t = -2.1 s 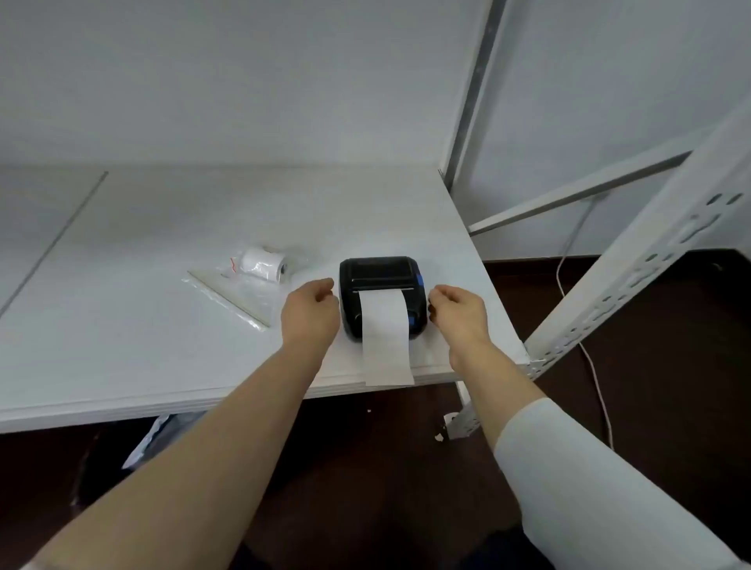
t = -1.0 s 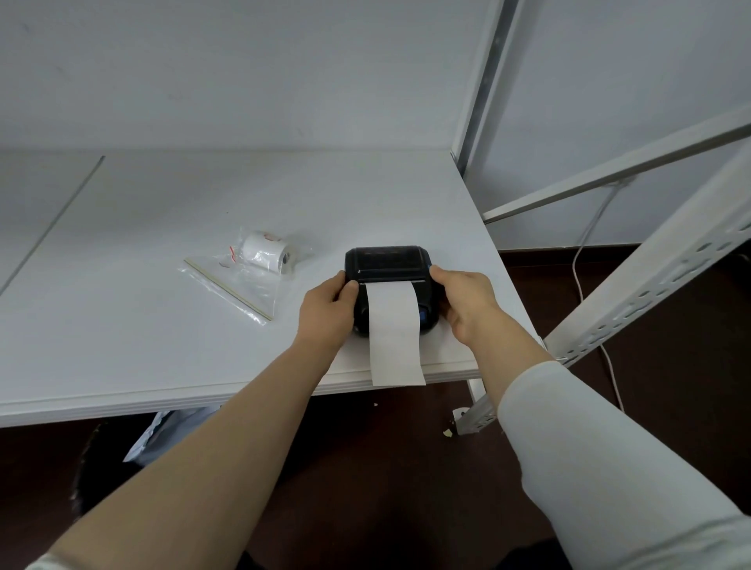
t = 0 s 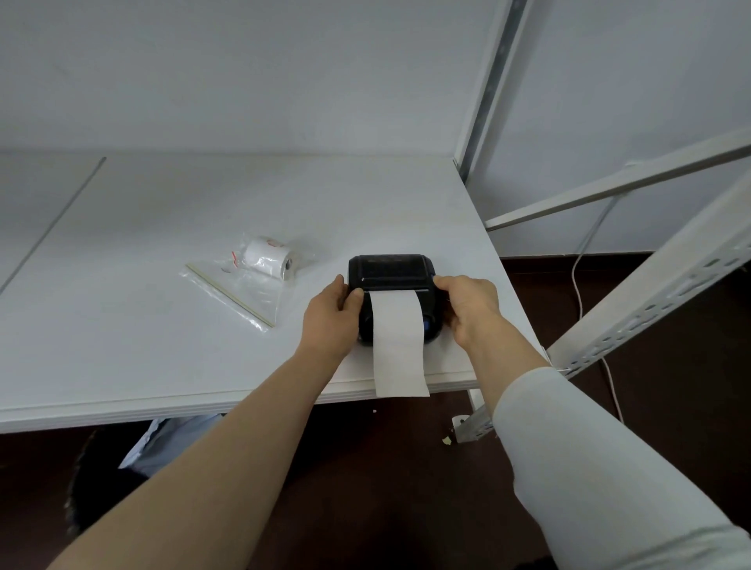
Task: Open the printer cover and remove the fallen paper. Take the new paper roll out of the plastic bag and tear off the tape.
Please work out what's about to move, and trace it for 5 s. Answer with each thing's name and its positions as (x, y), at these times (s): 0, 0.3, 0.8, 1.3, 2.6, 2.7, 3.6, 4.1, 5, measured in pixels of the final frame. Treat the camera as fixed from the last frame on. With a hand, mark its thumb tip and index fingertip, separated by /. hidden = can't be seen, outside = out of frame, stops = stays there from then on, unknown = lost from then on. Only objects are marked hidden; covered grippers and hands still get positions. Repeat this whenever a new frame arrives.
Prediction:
white paper strip: (399, 343) (399, 343) (399, 343) (399, 343) (414, 487) (412, 483) (368, 451) (154, 493) hidden
left hand: (358, 288)/(364, 300) (379, 298)/(365, 305) (374, 310)/(339, 280) (362, 319)/(363, 296) (393, 469)/(398, 471) (391, 466)/(397, 468) (376, 487)/(369, 433) (195, 436)/(225, 414) (123, 373)/(147, 360)
right hand: (430, 285)/(433, 286) (433, 287)/(436, 289) (433, 290)/(438, 290) (441, 298)/(434, 302) (416, 521)/(413, 508) (411, 528)/(409, 517) (385, 464)/(381, 449) (239, 439)/(237, 430) (208, 341)/(204, 354)

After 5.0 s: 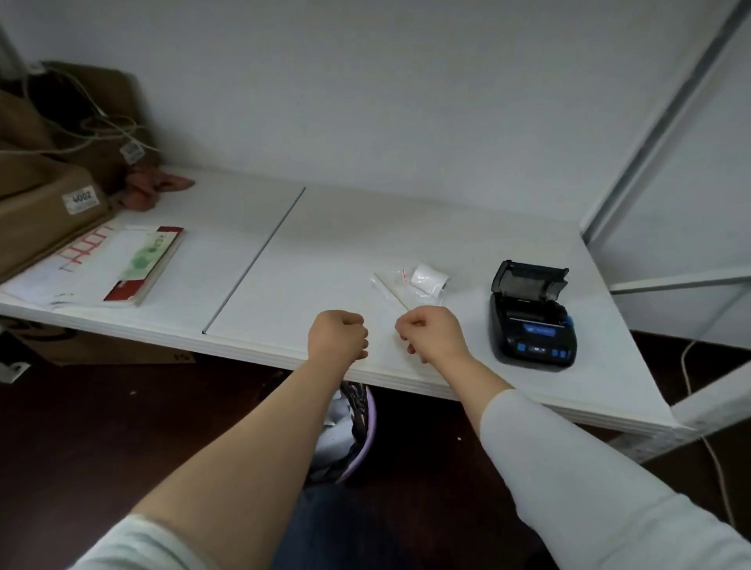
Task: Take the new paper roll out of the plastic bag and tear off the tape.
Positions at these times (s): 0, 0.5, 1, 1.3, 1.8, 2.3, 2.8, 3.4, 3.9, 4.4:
clear zip bag: (405, 290) (398, 282) (410, 299) (409, 299) (399, 289) (406, 297) (420, 311) (403, 304) (396, 301) (423, 286)
white paper roll: (429, 280) (429, 280) (418, 310) (413, 315) (402, 316) (389, 316) (405, 315) (414, 319) (421, 317) (466, 307)
left hand: (354, 335)/(371, 330) (375, 316)/(376, 304) (393, 288)/(400, 279) (392, 273)/(399, 281) (361, 277)/(372, 277) (371, 299)/(379, 290) (401, 299)/(397, 311) (405, 311)/(392, 308) (395, 310)/(395, 310) (412, 275)/(384, 272)
right hand: (404, 328)/(397, 337) (415, 296)/(412, 299) (398, 277)/(406, 276) (390, 282)/(398, 283) (432, 277)/(429, 273) (446, 278)/(417, 270) (452, 289)/(435, 302) (433, 326)/(423, 299) (420, 341)/(421, 305) (461, 311)/(474, 295)

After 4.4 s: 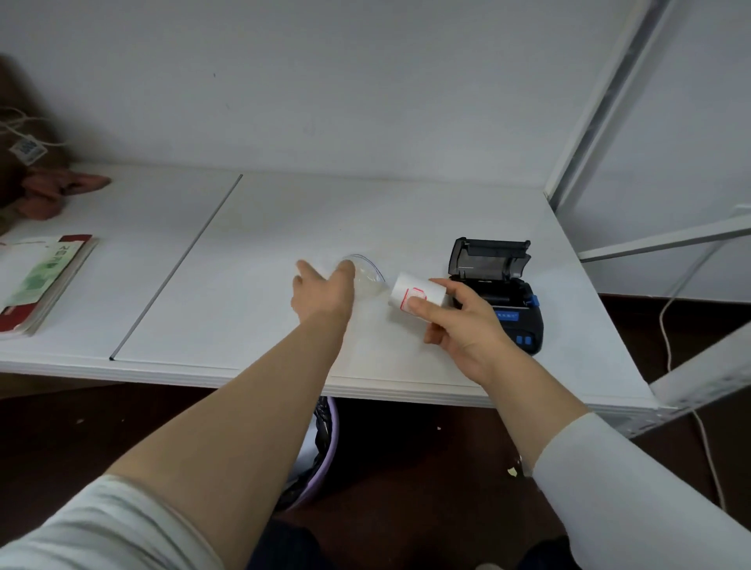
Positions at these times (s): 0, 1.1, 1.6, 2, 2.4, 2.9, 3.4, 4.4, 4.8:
clear zip bag: (364, 277) (330, 279) stops
white paper roll: (418, 295) (372, 306) (370, 304) (372, 307) stops
red-bordered tape label: (414, 300) (375, 305) (377, 306) (379, 311) (380, 313) (378, 311) (377, 313) stops
left hand: (347, 266)/(320, 264) (367, 297)/(383, 297) (376, 289)/(381, 296) (377, 294)/(383, 296) (380, 296)/(386, 293) (378, 295)/(384, 292) (378, 297)/(384, 298) (382, 297)/(379, 301) (384, 297)/(367, 298)
right hand: (406, 303)/(421, 283) (386, 306)/(386, 293) (384, 301)/(383, 295) (384, 303)/(384, 299) (382, 308)/(386, 306) (385, 302)/(383, 299) (385, 305)/(384, 305) (387, 310)/(387, 309) (390, 315)/(389, 315)

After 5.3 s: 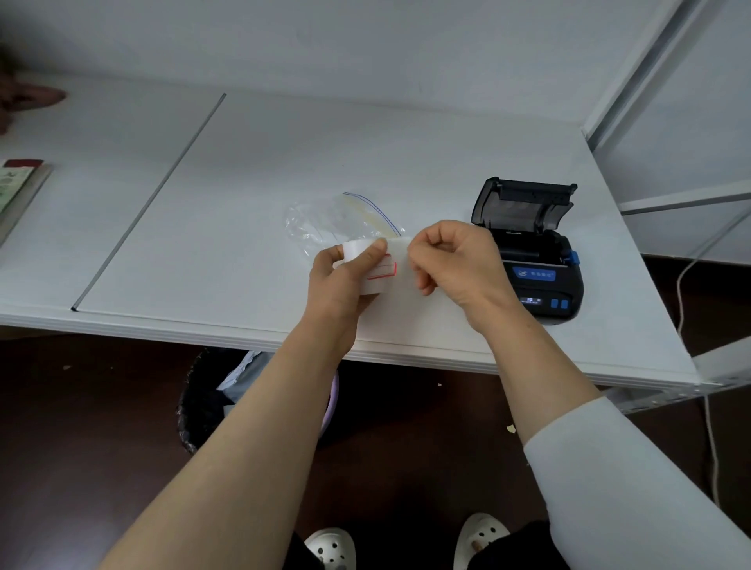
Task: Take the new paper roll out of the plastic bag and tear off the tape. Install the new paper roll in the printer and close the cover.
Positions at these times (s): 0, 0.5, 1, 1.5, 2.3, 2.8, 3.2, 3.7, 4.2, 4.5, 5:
white paper roll: (367, 266) (372, 262) (367, 259) (365, 255) (295, 235) (311, 237) (382, 247) (420, 272) (429, 243) (431, 246) (522, 220)
red-bordered tape label: (381, 267) (380, 263) (389, 251) (402, 247) (353, 237) (369, 233) (366, 232) stops
left hand: (386, 243)/(370, 246) (385, 240)/(395, 244) (382, 237)/(391, 240) (392, 235)/(392, 235) (292, 192)/(306, 218) (305, 189)/(328, 213) (391, 201)/(416, 231) (432, 230)/(448, 257) (442, 228)/(436, 207) (443, 265)/(441, 205) (499, 229)/(496, 180)
right hand: (412, 258)/(410, 257) (386, 259)/(392, 257) (394, 251)/(401, 250) (406, 248)/(411, 245) (344, 236)/(363, 240) (364, 206)/(367, 201) (404, 247)/(400, 218) (459, 233)/(438, 236) (455, 230)/(430, 271) (455, 237)/(441, 247) (550, 214)/(541, 225)

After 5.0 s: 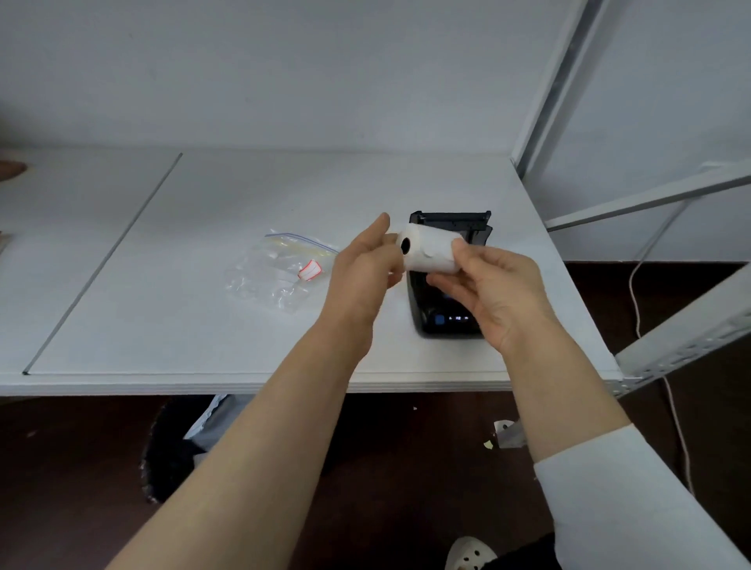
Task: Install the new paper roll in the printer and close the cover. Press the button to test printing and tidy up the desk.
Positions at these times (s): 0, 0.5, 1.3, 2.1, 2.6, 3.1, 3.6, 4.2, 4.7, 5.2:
black portable printer: (446, 294) (446, 294) (446, 294) (467, 285) (464, 292) stops
white paper roll: (431, 249) (457, 250) (451, 260) (459, 271) (467, 284) hidden hidden hidden hidden hidden
left hand: (407, 260)/(404, 217) (450, 246)/(428, 231) (459, 262)/(446, 244) (432, 269)/(436, 283) (447, 281)/(452, 281) (450, 285)/(454, 280) (424, 268)/(426, 279) (417, 274)/(424, 283) (453, 318)/(429, 269) (442, 320)/(412, 277)
right hand: (453, 242)/(447, 253) (477, 253)/(482, 235) (468, 268)/(458, 233) (501, 257)/(493, 211) (501, 244)/(490, 227) (489, 274)/(500, 245) (484, 279)/(485, 275) (486, 283)/(487, 282) (495, 292)/(489, 276) (488, 321)/(477, 284)

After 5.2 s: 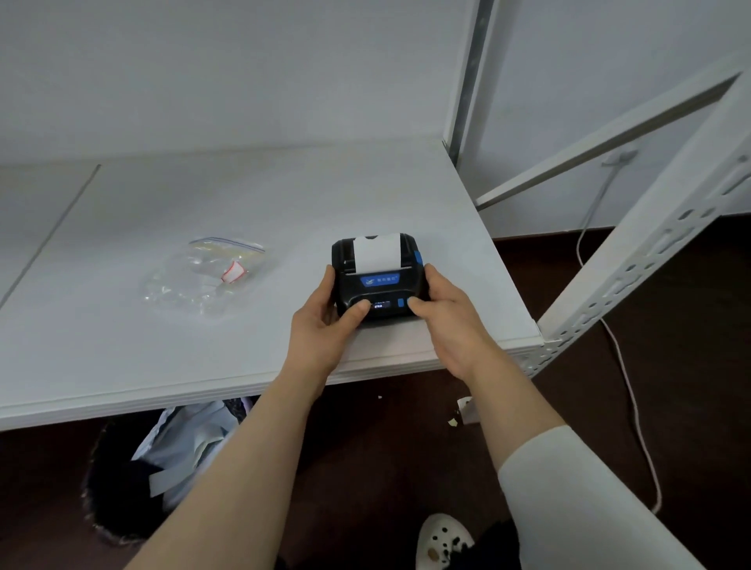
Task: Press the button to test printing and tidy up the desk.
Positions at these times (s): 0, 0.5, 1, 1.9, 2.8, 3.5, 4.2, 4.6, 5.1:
left hand: (364, 308)/(334, 268) (361, 306)/(334, 267) (361, 304)/(333, 265) (362, 305)/(333, 265) (362, 302)/(339, 260) (364, 303)/(354, 266) stops

